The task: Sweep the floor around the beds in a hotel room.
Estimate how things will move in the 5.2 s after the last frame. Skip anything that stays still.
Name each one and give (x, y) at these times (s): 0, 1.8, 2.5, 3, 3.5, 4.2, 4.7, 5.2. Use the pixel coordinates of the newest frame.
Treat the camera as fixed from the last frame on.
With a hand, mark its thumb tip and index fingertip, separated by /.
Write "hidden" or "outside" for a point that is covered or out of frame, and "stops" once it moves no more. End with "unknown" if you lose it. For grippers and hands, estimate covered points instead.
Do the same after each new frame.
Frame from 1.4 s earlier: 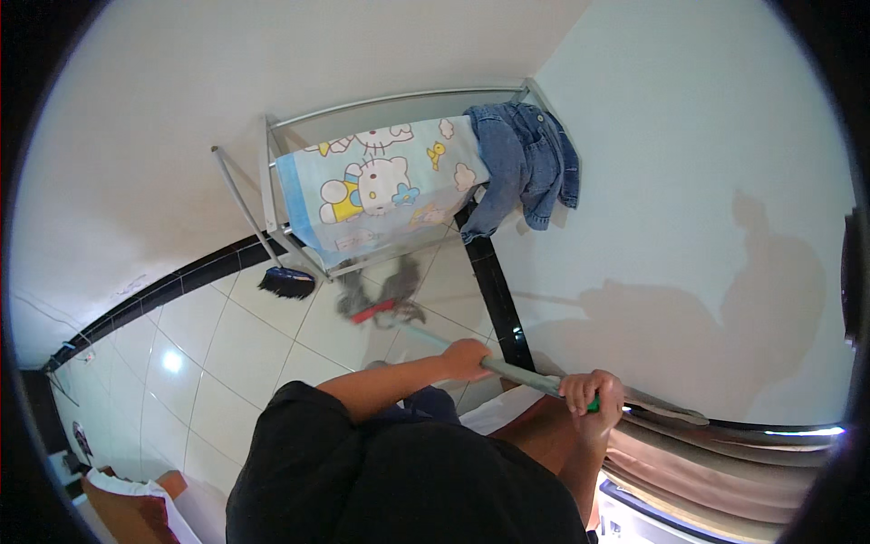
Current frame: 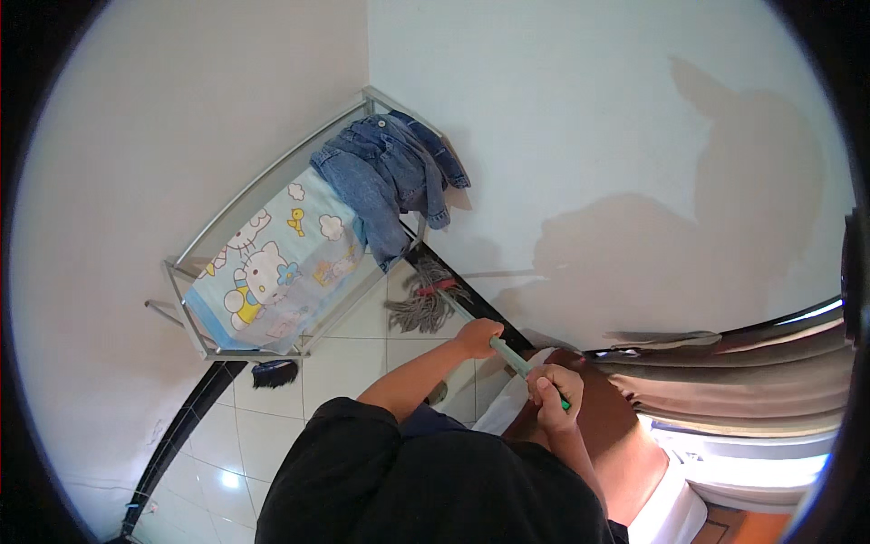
string mop with green handle: (459, 310) (492, 409) (514, 434) (507, 477) (510, 448) (438, 487) (442, 477) outside
left hand: (504, 343)/(490, 337) (492, 426)/(491, 414) (528, 445)/(523, 433) (520, 490)/(512, 481) (508, 459)/(511, 455) (439, 494)/(443, 491) (429, 486)/(431, 482) (404, 536)/(409, 536)
right hand: (541, 380)/(541, 394) (481, 482)/(484, 488) (557, 487)/(543, 502) (577, 519)/(558, 539) (537, 515)/(521, 526) outside outside outside

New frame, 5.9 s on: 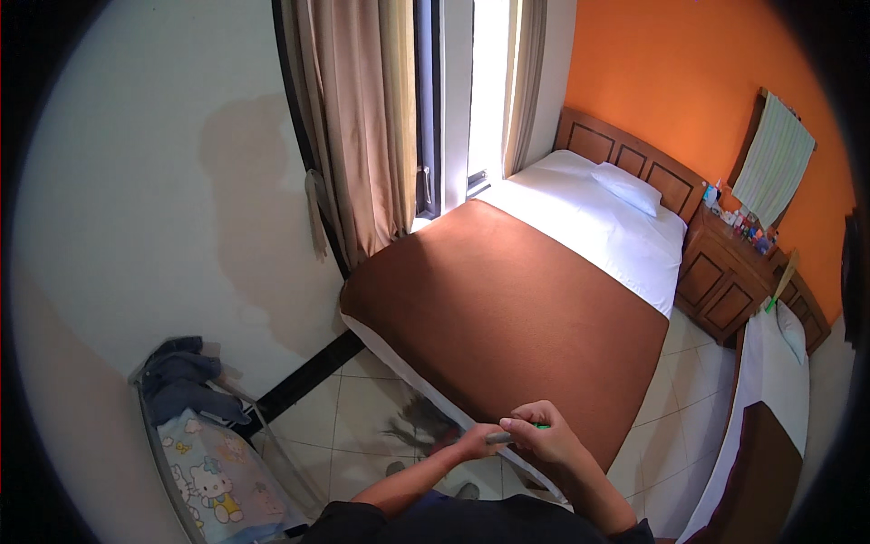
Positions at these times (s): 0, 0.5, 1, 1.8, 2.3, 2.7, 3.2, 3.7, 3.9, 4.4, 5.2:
string mop with green handle: (455, 441) (432, 434) (437, 446) (356, 427) (394, 483) (332, 449) (350, 507) (321, 486) (353, 505) (409, 526) (486, 511)
left hand: (503, 443)/(506, 438) (471, 442)/(472, 436) (487, 445)/(485, 441) (395, 444)/(392, 440) (448, 468)/(444, 465) (380, 459)/(376, 454) (405, 484)/(400, 482) (368, 483)/(363, 481) (403, 491)/(400, 489) (445, 503)/(442, 500) (516, 493)/(517, 487)
right hand: (504, 425)/(519, 443) (462, 453)/(483, 459) (497, 439)/(520, 451) (394, 475)/(409, 478) (419, 465)/(442, 482) (364, 502)/(387, 506) (347, 487)/(372, 505) (359, 531)/(379, 530) (401, 535)/(426, 536) (469, 533)/(487, 536) (548, 518)/(545, 529)

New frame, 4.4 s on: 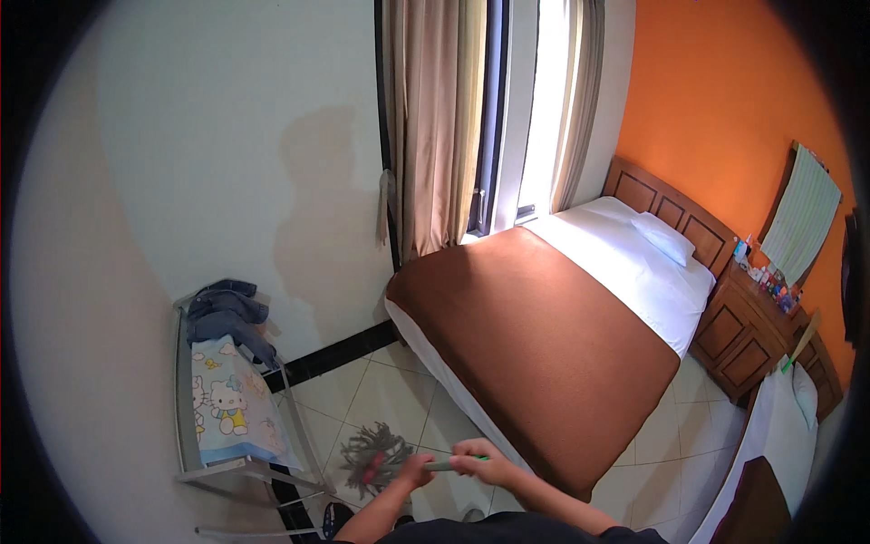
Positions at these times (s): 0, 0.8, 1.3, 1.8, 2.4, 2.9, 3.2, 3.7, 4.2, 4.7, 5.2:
string mop with green handle: (397, 468) (470, 459) (371, 444) (427, 431) (350, 448) (409, 427) (386, 436) (388, 459) (443, 444) (444, 474) (466, 456)
left hand: (434, 469)/(432, 465) (501, 467)/(504, 462) (412, 454)/(412, 452) (470, 451)/(473, 449) (400, 461)/(400, 458) (451, 453)/(454, 447) (425, 462)/(425, 455) (433, 466)/(435, 459) (471, 457)/(472, 450) (483, 473)/(485, 459) (495, 465)/(494, 460)
right hand: (450, 461)/(465, 471) (521, 444)/(518, 466) (439, 443)/(443, 459) (472, 440)/(477, 460) (406, 447)/(415, 460) (421, 448)/(438, 462) (394, 450)/(411, 462) (459, 458)/(466, 471) (484, 464)/(496, 470) (526, 463)/(535, 476) (510, 483)/(522, 488)

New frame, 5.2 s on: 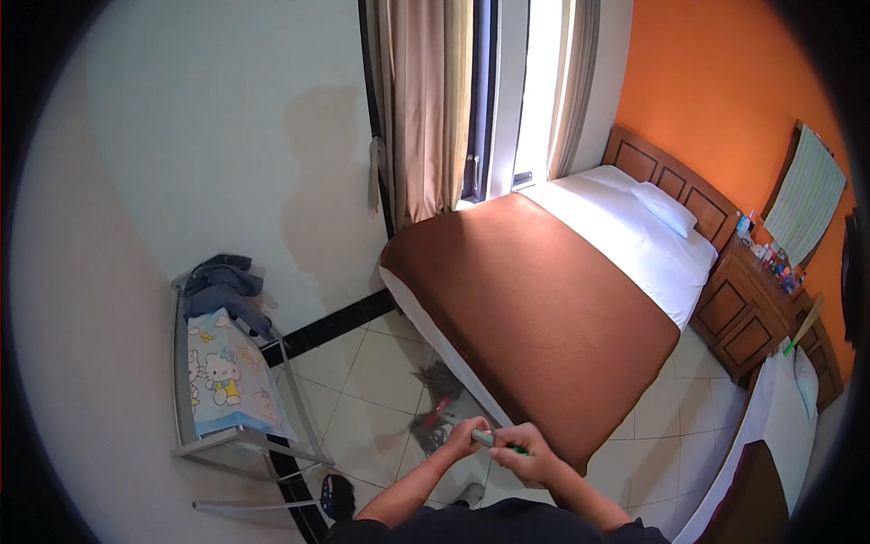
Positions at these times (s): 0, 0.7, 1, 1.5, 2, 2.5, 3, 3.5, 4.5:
string mop with green handle: (454, 423) (438, 462) (442, 469) (394, 541) (439, 494) outside (497, 519) outside outside
left hand: (488, 434)/(486, 430) (486, 454)/(485, 447) (477, 475)/(477, 467) (461, 523)/(461, 518) (483, 495)/(484, 489) (456, 537)/(454, 532) (513, 519)/(515, 508) outside outside
right hand: (493, 452)/(506, 458) (492, 463)/(503, 476) (448, 523)/(462, 524) outside outside outside outside outside outside

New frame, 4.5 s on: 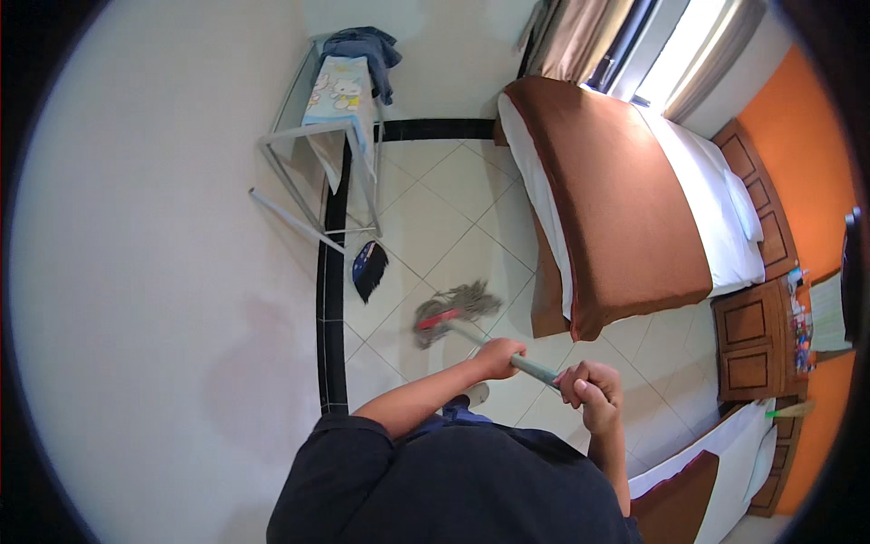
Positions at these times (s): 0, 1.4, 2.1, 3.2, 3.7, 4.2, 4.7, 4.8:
string mop with green handle: (473, 335) (376, 405) (506, 366) (610, 413) (666, 405) (687, 363) (702, 342) (698, 343)
left hand: (519, 364)/(520, 358) (441, 416)/(442, 410) (526, 394)/(516, 386) (598, 439)/(596, 437) (634, 436)/(637, 435) (666, 397)/(671, 395) (684, 377)/(684, 374) (681, 377)/(681, 373)
right hand: (573, 383)/(574, 394) (507, 423)/(507, 440) (542, 445)/(546, 453) (678, 467)/(667, 479) (665, 471)/(660, 475) (729, 411)/(719, 422) (748, 379)/(742, 388) (752, 376)/(747, 384)

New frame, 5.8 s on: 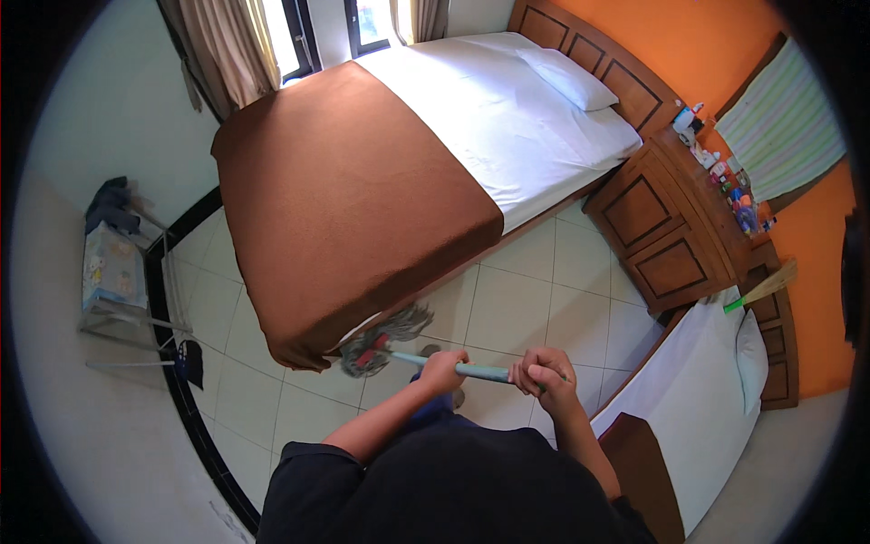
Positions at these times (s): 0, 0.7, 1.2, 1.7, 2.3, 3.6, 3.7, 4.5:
string mop with green handle: (412, 359) (524, 274) (477, 306) (543, 256) (578, 281) (619, 237) (614, 236) (616, 214)
left hand: (470, 366)/(465, 364) (544, 313)/(547, 308) (513, 322)/(516, 317) (555, 285)/(556, 280) (582, 299)/(583, 292) (615, 268)/(613, 264) (615, 269)/(612, 264) (619, 251)/(619, 246)
right hand: (529, 371)/(532, 383) (576, 320)/(578, 328) (611, 269)/(606, 290) (627, 261)/(627, 276) (664, 272)/(661, 288) (661, 262)/(662, 269) (668, 255)/(668, 262) (675, 224)/(674, 234)

